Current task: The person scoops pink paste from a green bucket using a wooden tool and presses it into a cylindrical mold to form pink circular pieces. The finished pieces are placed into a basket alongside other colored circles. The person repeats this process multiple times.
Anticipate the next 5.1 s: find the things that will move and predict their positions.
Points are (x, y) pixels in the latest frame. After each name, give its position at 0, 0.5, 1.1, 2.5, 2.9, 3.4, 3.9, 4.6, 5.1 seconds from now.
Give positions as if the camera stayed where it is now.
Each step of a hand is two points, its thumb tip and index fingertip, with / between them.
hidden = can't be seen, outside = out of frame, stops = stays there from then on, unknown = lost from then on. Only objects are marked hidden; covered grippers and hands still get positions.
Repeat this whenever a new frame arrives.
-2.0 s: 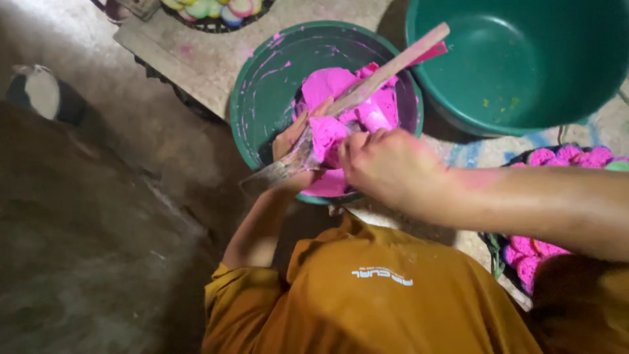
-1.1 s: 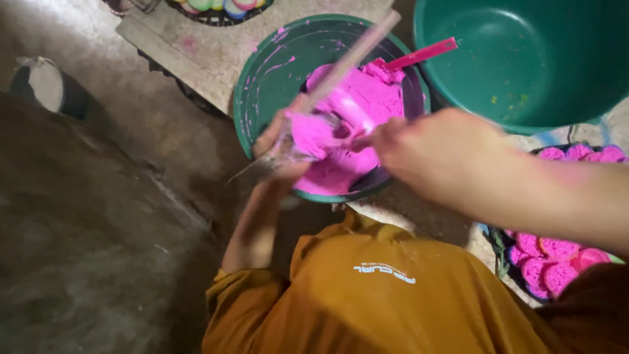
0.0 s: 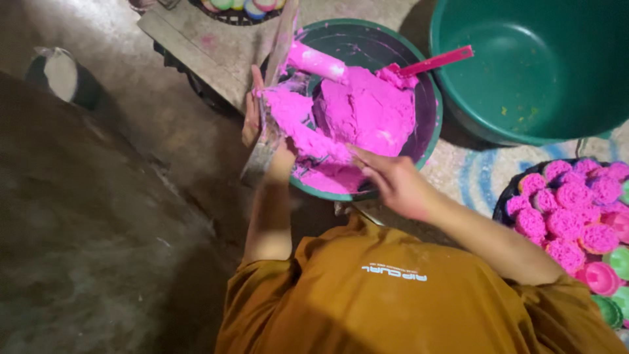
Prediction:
wooden dough press with brass cylinder: (280, 103) (291, 96) (265, 88) outside outside outside outside outside outside
wooden spatula: (329, 149) (330, 146) (370, 148) (388, 154) stops
left hand: (305, 105)/(270, 67) (297, 93)/(266, 56) (282, 98)/(260, 69) outside (600, 332)/outside (628, 328)/outside outside outside outside
right hand: (367, 171)/(352, 145) (366, 168)/(353, 144) (408, 162)/(395, 145) outside outside outside outside outside outside

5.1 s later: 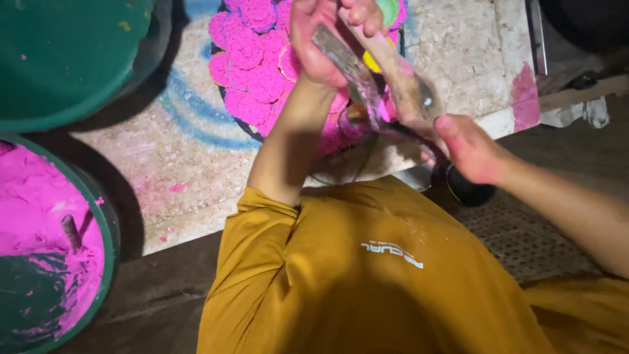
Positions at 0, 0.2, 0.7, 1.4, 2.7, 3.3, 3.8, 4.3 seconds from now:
wooden dough press with brass cylinder: (395, 96) (397, 99) (413, 89) (437, 68) (328, 69) (342, 64) (354, 45) (375, 33)
left hand: outside/(346, 8) (315, 0)/(347, 14) outside/(368, 6) (340, 134)/(359, 98) (206, 2)/(243, 20) outside/(262, 15) outside (303, 47)/(309, 39)
right hand: (446, 123)/(419, 141) (449, 120)/(416, 144) (463, 113)/(438, 134) (488, 106)/(444, 115) (375, 76)/(389, 104) (390, 69)/(404, 100) (402, 52)/(414, 79) (430, 55)/(423, 82)

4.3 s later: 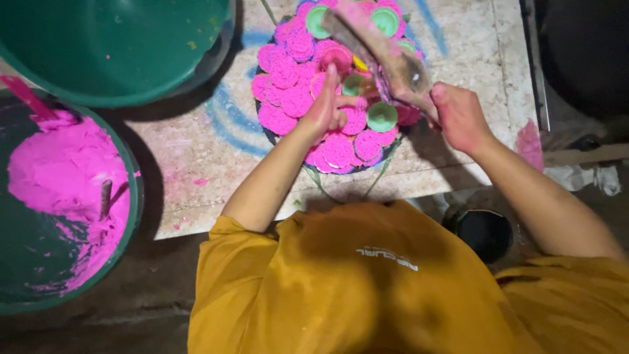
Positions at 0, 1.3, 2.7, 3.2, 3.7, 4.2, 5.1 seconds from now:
wooden dough press with brass cylinder: (393, 67) outside outside outside outside outside outside
wooden spatula: (105, 200) (105, 200) outside outside outside outside outside
left hand: (333, 72)/(338, 70) outside/(248, 342) outside outside outside outside outside
right hand: (437, 87)/(432, 113) (329, 341)/(337, 312) outside outside (22, 238)/(20, 235) (20, 223)/(58, 233) (10, 233)/outside

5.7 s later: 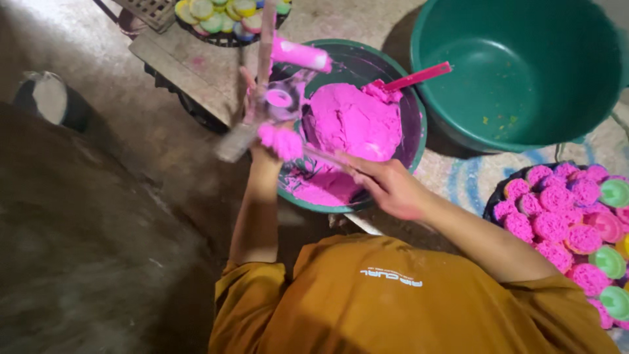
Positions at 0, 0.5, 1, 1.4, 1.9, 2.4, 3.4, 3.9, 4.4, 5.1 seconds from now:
wooden dough press with brass cylinder: (275, 93) (299, 114) (312, 131) (332, 148) (311, 129) (423, 160) outside outside outside outside
wooden spatula: (310, 150) (361, 142) (373, 145) (360, 165) (345, 156) (348, 162) (353, 172) stops
left hand: (277, 98)/(280, 86) (278, 101)/(287, 79) (289, 110)/(310, 93) (352, 161)/(352, 125) (292, 120)/(297, 102) (360, 166)/(362, 158) outside outside outside outside
right hand: (362, 175)/(346, 148) (403, 138)/(397, 144) (409, 142)/(407, 152) (408, 177)/(390, 155) (403, 171)/(402, 160) (543, 138)/(524, 69) outside outside outside outside

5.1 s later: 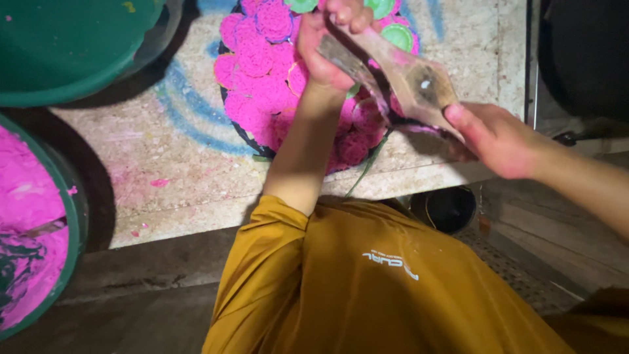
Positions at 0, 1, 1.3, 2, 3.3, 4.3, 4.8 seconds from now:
wooden dough press with brass cylinder: (405, 88) (417, 78) (438, 68) (376, 51) (364, 34) (432, 26) (334, 322)
left hand: (319, 8)/(331, 15) outside (365, 74)/(362, 56) outside outside (345, 111)/(341, 58) (374, 283)/(385, 254)
right hand: (449, 110)/(448, 144) (475, 103)/(454, 136) (484, 106)/(457, 131) (427, 55)/(427, 106) (408, 45)/(416, 68) (474, 53)/(454, 72) (433, 352)/(462, 289)

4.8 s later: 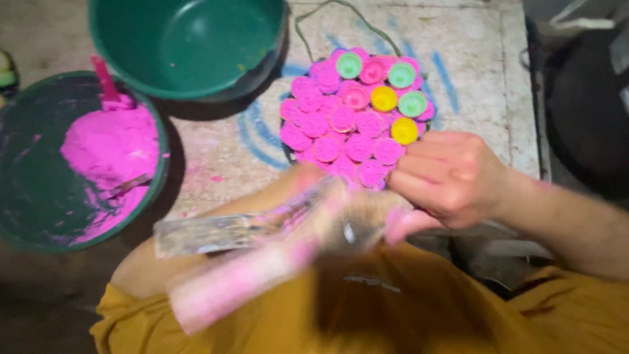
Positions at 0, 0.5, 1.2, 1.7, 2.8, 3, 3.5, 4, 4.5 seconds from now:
wooden dough press with brass cylinder: (319, 226) (180, 331) (44, 222) (40, 214) outside outside outside outside outside
wooden spatula: (128, 186) (128, 186) hidden hidden (98, 194) (58, 181) outside outside outside
left hand: (359, 227)/(371, 204) (165, 316)/(184, 306) (53, 250)/(65, 241) (51, 211)/(59, 207) outside outside (20, 206)/(6, 193) (6, 197)/outside outside
right hand: (383, 230)/(407, 181) (234, 316)/(245, 287) outside (71, 166)/(81, 163) (101, 177)/(106, 175) (48, 161)/(69, 161) outside (13, 186)/(3, 172) outside

